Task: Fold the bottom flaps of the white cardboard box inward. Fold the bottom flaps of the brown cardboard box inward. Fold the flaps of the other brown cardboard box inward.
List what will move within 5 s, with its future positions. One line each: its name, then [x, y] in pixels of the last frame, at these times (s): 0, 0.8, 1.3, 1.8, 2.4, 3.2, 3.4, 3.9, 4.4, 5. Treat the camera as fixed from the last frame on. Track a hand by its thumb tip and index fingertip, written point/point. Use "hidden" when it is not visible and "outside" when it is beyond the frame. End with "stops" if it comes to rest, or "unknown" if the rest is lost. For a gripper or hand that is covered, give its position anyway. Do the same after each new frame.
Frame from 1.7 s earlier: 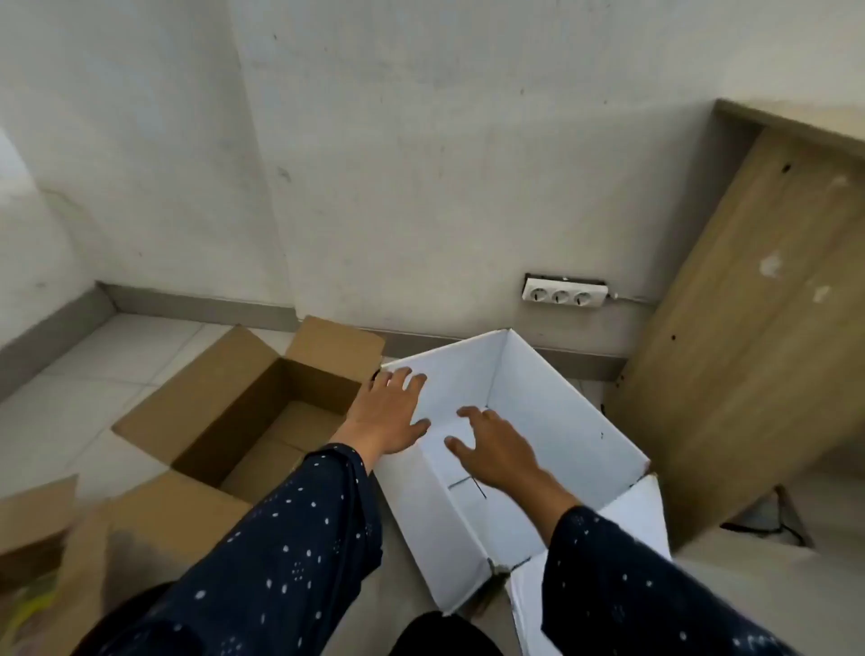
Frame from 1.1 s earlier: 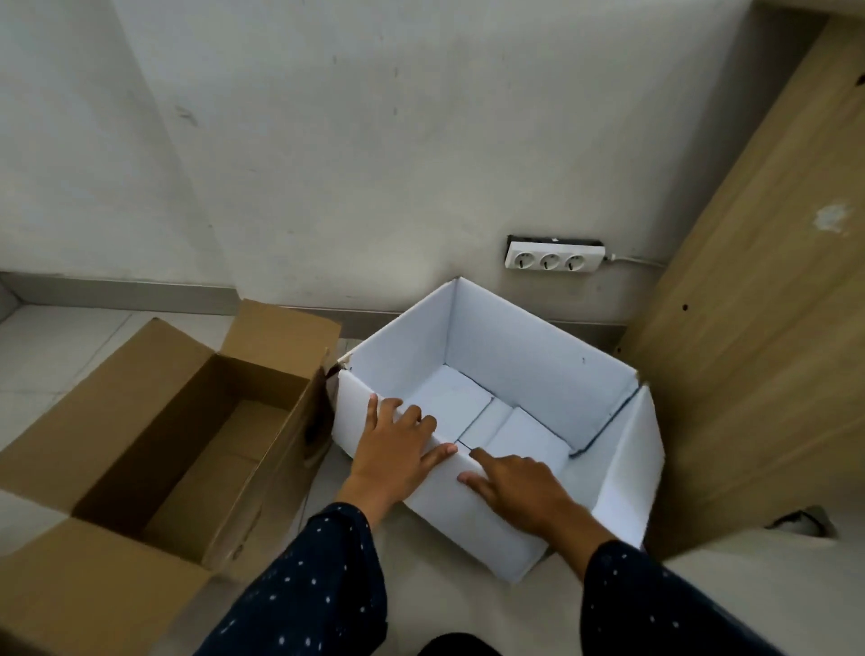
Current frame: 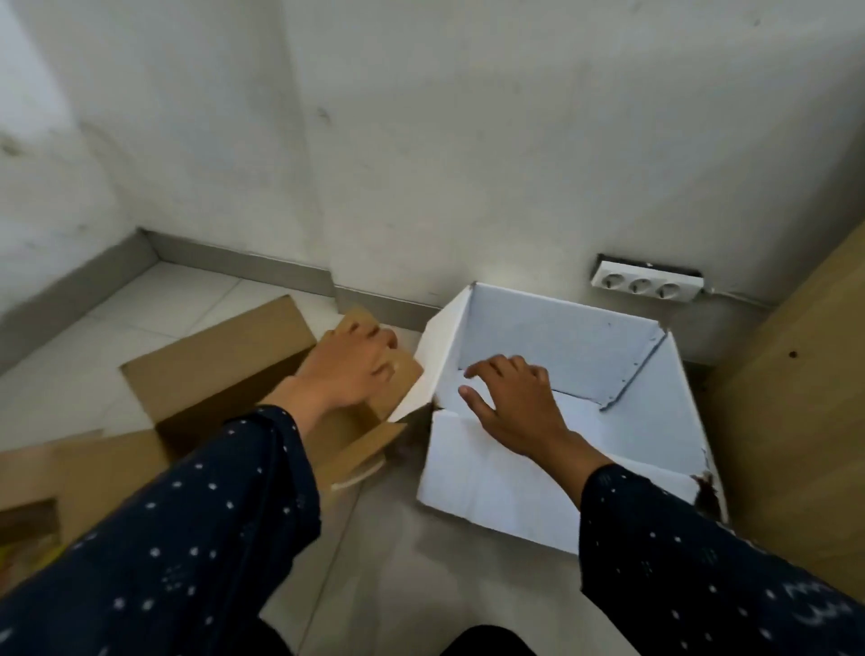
plain brown cardboard box: [264, 399] [266, 391] [259, 369] [229, 374] [229, 374] [241, 357] [242, 360] [236, 358] [248, 356] [266, 359]
small brown cardboard box with yellow print inside: [34, 521] [34, 521] [34, 521] outside outside [87, 354] [106, 348] [86, 347] [66, 355] [53, 348]
left hand: [389, 365]/[386, 349] [176, 456]/[201, 416] [228, 425]/[225, 400] [90, 494]/[52, 486] [27, 509]/[22, 468] [138, 399]/[135, 392] [103, 396]/[109, 389] [119, 389]/[115, 390] [124, 381]/[122, 385] [146, 332]/[141, 323]
right hand: [456, 390]/[459, 379] [265, 448]/[280, 430] [248, 419]/[271, 411] [63, 471]/[66, 451] [119, 416]/[128, 383] [176, 391]/[200, 383] [176, 392]/[201, 381] [159, 393]/[198, 377] [171, 391]/[205, 381] [230, 354]/[263, 343]

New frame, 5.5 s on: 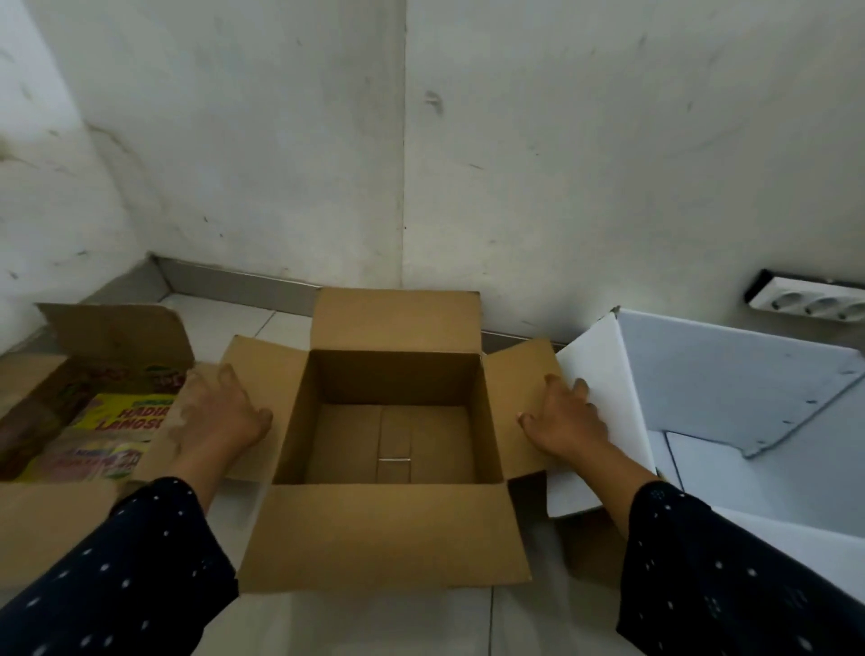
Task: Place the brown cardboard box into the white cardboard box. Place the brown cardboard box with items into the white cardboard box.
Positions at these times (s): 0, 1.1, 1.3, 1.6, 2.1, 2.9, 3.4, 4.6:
plain brown cardboard box: [395, 426] [791, 183] outside outside [724, 450] [682, 402] stops
small brown cardboard box with yellow print inside: [95, 426] [95, 426] [95, 426] [95, 426] [95, 426] [95, 426] [95, 426] [169, 434]
left hand: [268, 415]/[227, 372] outside outside outside [724, 367]/[708, 351] [566, 384]/[541, 352] [144, 445]/[130, 417] [78, 472]/[9, 455]
right hand: [519, 413]/[550, 378] outside outside outside outside [807, 404]/[810, 365] [334, 400]/[347, 361] [292, 403]/[313, 381]

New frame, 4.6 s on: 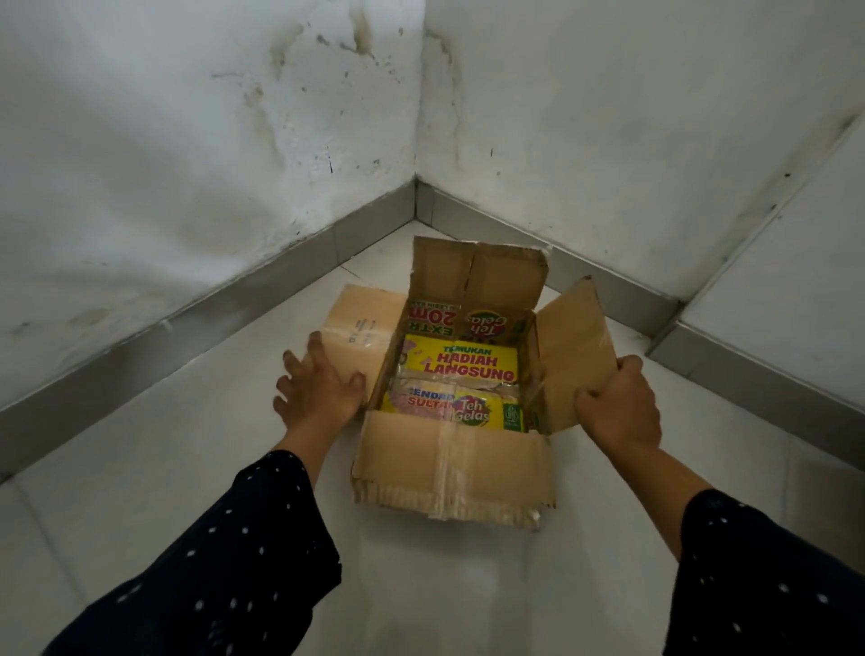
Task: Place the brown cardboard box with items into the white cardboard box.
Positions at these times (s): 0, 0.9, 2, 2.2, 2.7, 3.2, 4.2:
small brown cardboard box with yellow print inside: [459, 379] [583, 378] outside outside outside outside outside
left hand: [362, 378]/[316, 339] [635, 313]/[635, 325] outside outside outside outside outside
right hand: [584, 393]/[613, 376] outside unknown

